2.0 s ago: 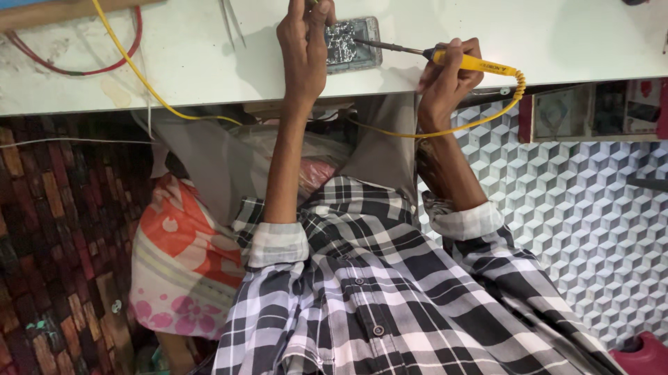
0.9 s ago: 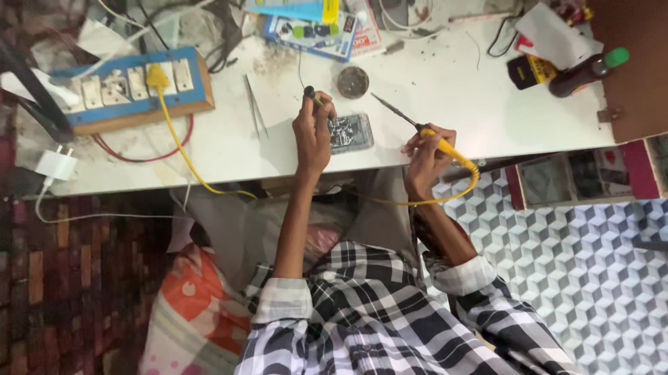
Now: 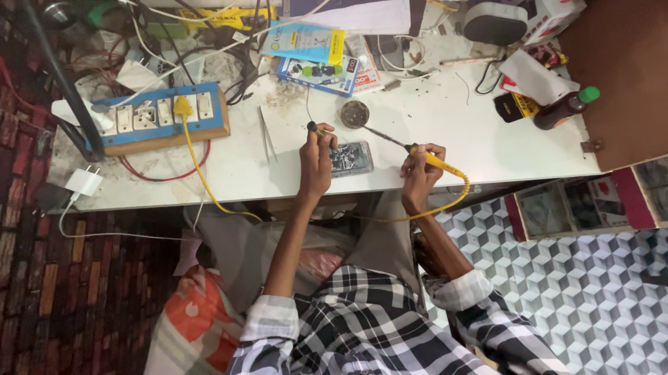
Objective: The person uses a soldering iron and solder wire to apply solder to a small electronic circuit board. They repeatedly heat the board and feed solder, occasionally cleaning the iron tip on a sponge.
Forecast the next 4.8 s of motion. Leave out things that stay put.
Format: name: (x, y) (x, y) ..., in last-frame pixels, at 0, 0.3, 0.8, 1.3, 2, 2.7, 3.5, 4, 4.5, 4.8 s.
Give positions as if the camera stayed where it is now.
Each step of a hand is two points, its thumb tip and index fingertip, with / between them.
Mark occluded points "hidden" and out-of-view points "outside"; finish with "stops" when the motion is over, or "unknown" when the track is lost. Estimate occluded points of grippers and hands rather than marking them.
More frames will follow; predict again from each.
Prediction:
yellow soldering iron: (417, 152) (410, 146) (423, 155) (412, 159) (414, 151) (414, 151) (405, 160) stops
right hand: (423, 146)/(421, 149) (409, 150)/(414, 141) (440, 152)/(425, 155) (406, 161)/(416, 158) (410, 154)/(413, 145) (426, 141)/(417, 147) (414, 151)/(410, 158) stops

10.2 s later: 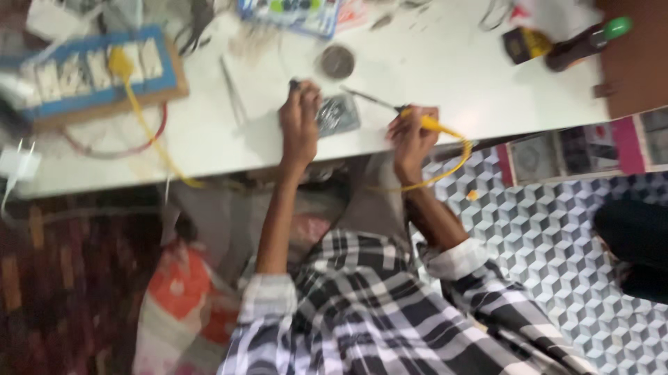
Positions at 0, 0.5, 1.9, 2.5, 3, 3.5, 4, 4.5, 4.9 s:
yellow soldering iron: (409, 116) (403, 112) (405, 76) (409, 91) (398, 94) (395, 106) (405, 115) (402, 116) (434, 104)
small black and green screwdriver: (301, 90) (323, 101) (298, 82) (287, 61) (326, 38) hidden hidden hidden (326, 39)
left hand: (311, 90)/(319, 88) (326, 100)/(329, 101) (310, 83)/(317, 88) (316, 61)/(314, 57) (350, 81)/(328, 40) (340, 75)/(329, 19) (345, 82)/(328, 33) (347, 85)/(329, 37) (339, 78)/(321, 39)
right hand: (421, 106)/(416, 108) (397, 113)/(406, 107) (402, 70)/(401, 73) (410, 81)/(409, 87) (394, 86)/(395, 88) (386, 98)/(394, 102) (398, 113)/(399, 111) (393, 105)/(403, 102) (438, 93)/(437, 97)

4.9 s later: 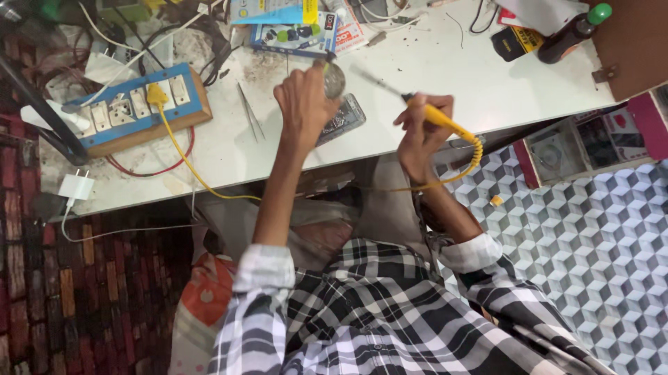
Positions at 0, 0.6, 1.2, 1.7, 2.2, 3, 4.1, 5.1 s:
yellow soldering iron: (420, 106) (414, 102) (420, 109) (420, 118) (413, 119) (408, 119) (408, 128) (411, 125)
small black and green screwdriver: (325, 65) (323, 104) (290, 96) (285, 107) (293, 112) (300, 111) (280, 115) (291, 108)
left hand: (339, 97)/(320, 65) (339, 146)/(316, 115) (302, 91)/(305, 95) (294, 99)/(301, 96) (301, 109)/(307, 102) (308, 109)/(311, 104) (278, 109)/(297, 109) (294, 106)/(307, 99)
right hand: (421, 96)/(423, 100) (408, 109)/(416, 97) (423, 106)/(419, 101) (422, 113)/(418, 110) (421, 111)/(418, 116) (412, 117)/(410, 118) (415, 116)/(413, 126) (420, 115)/(414, 123)

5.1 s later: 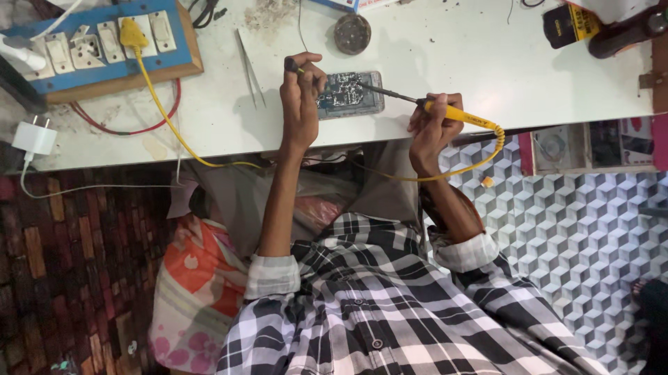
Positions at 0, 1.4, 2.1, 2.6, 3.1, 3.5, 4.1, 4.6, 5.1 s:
yellow soldering iron: (430, 106) (419, 93) (402, 54) (411, 61) (413, 75) (403, 84) (395, 91) (412, 90) (395, 115)
small black and green screwdriver: (300, 70) (299, 72) (305, 67) (297, 74) (290, 62) (295, 62) (298, 68) (289, 66) (283, 65)
left hand: (305, 70)/(319, 60) (305, 70)/(316, 65) (310, 71)/(321, 68) (304, 72)/(313, 73) (297, 62)/(306, 64) (302, 62)/(309, 64) (300, 67)/(310, 66) (294, 64)/(305, 70) (287, 60)/(299, 65)
right hand: (443, 97)/(433, 103) (422, 75)/(424, 92) (381, 48)/(403, 49) (399, 46)/(411, 53) (398, 57)/(411, 74) (383, 80)/(391, 76) (377, 87)/(389, 88) (399, 76)/(407, 91) (382, 111)/(374, 102)

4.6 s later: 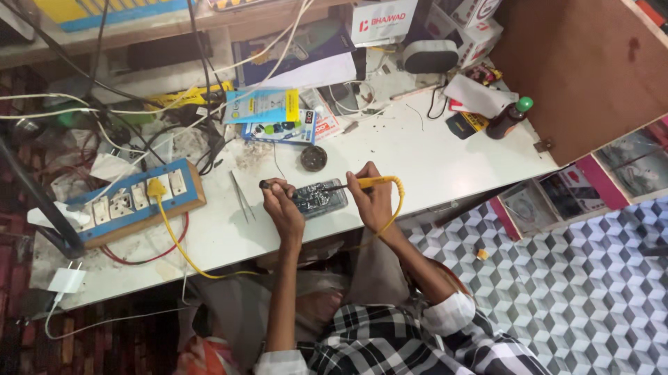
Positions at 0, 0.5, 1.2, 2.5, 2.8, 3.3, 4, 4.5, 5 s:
yellow soldering iron: (360, 183) (353, 204) (354, 206) (351, 194) (345, 203) (351, 196) stops
small black and green screwdriver: (271, 187) (267, 188) (272, 188) (289, 188) (283, 190) (286, 183) (288, 184) (279, 193) (274, 190)
left hand: (274, 186)/(284, 188) (268, 184)/(279, 185) (278, 183)/(264, 166) (290, 186)/(285, 170) (287, 186)/(283, 170) (289, 184)/(284, 168) (289, 183)/(284, 166) (278, 191)/(273, 177) (276, 187)/(274, 174)
right hand: (347, 176)/(357, 185) (343, 203)/(334, 198) (342, 190)/(358, 208) (336, 190)/(331, 191) (329, 189)/(342, 198) (336, 190)/(347, 192) (336, 186)/(349, 202) (341, 195)/(338, 188) (332, 187)/(345, 199)

